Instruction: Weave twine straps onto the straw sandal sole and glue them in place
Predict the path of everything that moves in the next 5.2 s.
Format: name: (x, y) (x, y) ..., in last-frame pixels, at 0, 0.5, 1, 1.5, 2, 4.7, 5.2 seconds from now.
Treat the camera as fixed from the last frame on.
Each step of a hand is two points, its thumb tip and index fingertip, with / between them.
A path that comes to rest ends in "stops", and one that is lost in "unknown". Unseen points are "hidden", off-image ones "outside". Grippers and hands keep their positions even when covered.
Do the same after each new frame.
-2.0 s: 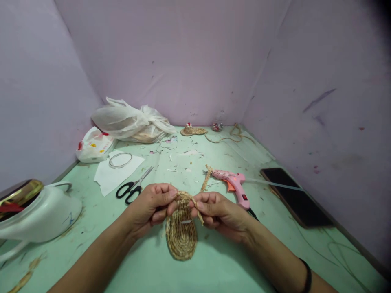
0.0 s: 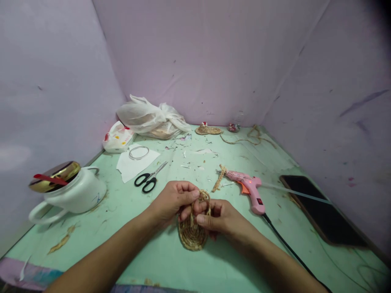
woven straw sandal sole: (193, 226) (193, 226) (193, 226) (193, 214) (179, 196) hidden (190, 211)
braided twine strap: (205, 196) (222, 185) (233, 181) (232, 195) (249, 165) (193, 205) (192, 203)
right hand: (196, 220)/(196, 221) (206, 202)/(210, 201) (214, 193)/(220, 195) (215, 210)/(219, 212) (231, 177)/(230, 177) (201, 212)/(191, 210) (199, 210)/(190, 213)

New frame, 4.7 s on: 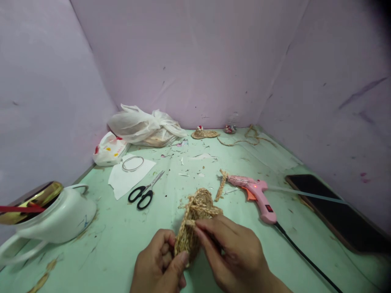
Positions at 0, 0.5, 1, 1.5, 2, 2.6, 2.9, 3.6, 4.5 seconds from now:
woven straw sandal sole: hidden (191, 230) (193, 238) (197, 240) (203, 240) (219, 249) (220, 239) (214, 240) (211, 236)
braided twine strap: (194, 223) (193, 220) (192, 219) (198, 225) (206, 223) (210, 219) (212, 217) (210, 217) (208, 212)
right hand: (204, 232)/(192, 231) (202, 229)/(192, 233) (201, 228)/(193, 227) (211, 237)/(204, 221) (228, 237)/(224, 244) (218, 226)/(215, 225) (215, 228)/(218, 226) (220, 230)/(223, 239) (214, 224)/(215, 220)

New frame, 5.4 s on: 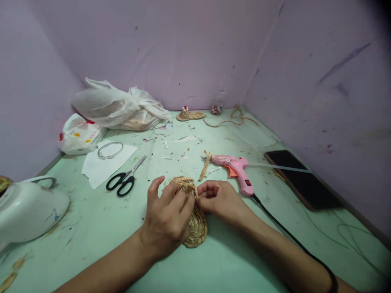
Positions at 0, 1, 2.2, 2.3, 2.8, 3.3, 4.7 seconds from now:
woven straw sandal sole: (194, 216) (195, 215) (187, 211) (187, 212) (194, 215) (185, 210) (190, 210)
braided twine strap: (193, 192) (194, 196) (187, 193) (188, 193) (190, 190) (180, 198) (192, 193)
left hand: (188, 206)/(193, 199) (190, 197)/(190, 203) (179, 196)/(186, 190) (181, 196)/(187, 194) (189, 199)/(190, 201) (183, 199)/(180, 180) (185, 196)/(188, 200)
right hand: (200, 206)/(198, 196) (195, 207)/(195, 197) (191, 202)/(193, 194) (190, 203)/(192, 194) (190, 204)/(189, 196) (194, 199)/(193, 195) (194, 199)/(193, 195)

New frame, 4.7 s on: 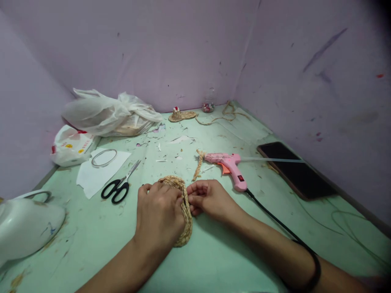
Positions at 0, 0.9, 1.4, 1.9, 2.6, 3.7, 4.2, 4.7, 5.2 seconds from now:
woven straw sandal sole: (184, 212) (176, 214) (173, 217) (173, 218) (180, 202) (180, 223) (180, 225) (189, 214) (185, 197)
braided twine strap: (185, 195) (172, 194) (167, 199) (166, 196) (175, 178) (172, 202) (173, 203) (188, 193) (180, 185)
left hand: (178, 198)/(182, 202) (151, 216)/(158, 193) (165, 217)/(164, 195) (168, 211)/(164, 194) (166, 208)/(170, 200) (173, 217)/(176, 211) (172, 216)/(177, 216) (173, 210)/(180, 214) (175, 210)/(174, 221)
right hand: (187, 200)/(186, 197) (182, 198)/(188, 196) (177, 200)/(185, 198) (179, 201)/(185, 197) (182, 192)/(180, 189) (175, 196)/(173, 202) (178, 200)/(170, 202) (208, 205)/(205, 193) (193, 195)/(190, 176)

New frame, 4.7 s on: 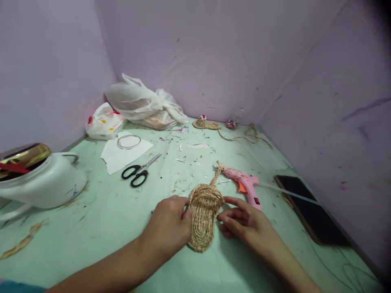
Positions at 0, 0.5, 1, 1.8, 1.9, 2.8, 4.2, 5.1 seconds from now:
woven straw sandal sole: (203, 217) (203, 201) (202, 208) (203, 207) (203, 207) (208, 234) (198, 235) (202, 236)
braided twine strap: (206, 197) (199, 187) (197, 193) (202, 190) (203, 192) (206, 215) (198, 225) (201, 235)
left hand: (189, 209)/(193, 215) (192, 209)/(189, 219) (179, 187)/(177, 185) (194, 205)/(197, 191) (195, 206)/(201, 193) (197, 211)/(206, 208) (195, 212)/(195, 220) (189, 253)/(193, 215)
right hand: (225, 215)/(222, 202) (211, 200)/(209, 182) (209, 204)/(204, 193) (209, 205)/(201, 191) (208, 205)/(202, 187) (214, 222)/(194, 212) (211, 220)/(207, 224) (213, 228)/(207, 213)

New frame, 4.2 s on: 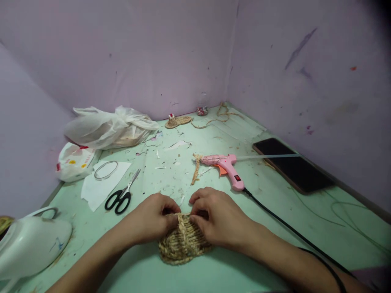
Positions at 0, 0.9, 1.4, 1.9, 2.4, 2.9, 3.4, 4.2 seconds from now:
woven straw sandal sole: (186, 239) (186, 241) (176, 214) (177, 215) (178, 216) (178, 216) (175, 218) (179, 215)
braided twine strap: (183, 230) (184, 240) (172, 217) (170, 218) (169, 219) (171, 219) (171, 221) (167, 221)
left hand: (177, 219)/(182, 224) (165, 268)/(176, 222) (170, 211)/(172, 203) (170, 209)/(173, 205) (171, 210)/(175, 204) (172, 210)/(176, 202) (173, 209)/(175, 210) (172, 207)/(175, 206)
right hand: (194, 219)/(192, 224) (199, 226)/(189, 214) (180, 198)/(174, 191) (188, 202)/(177, 206) (186, 200)/(178, 203) (186, 204)/(175, 202) (182, 205)/(177, 209) (209, 163)/(206, 172)

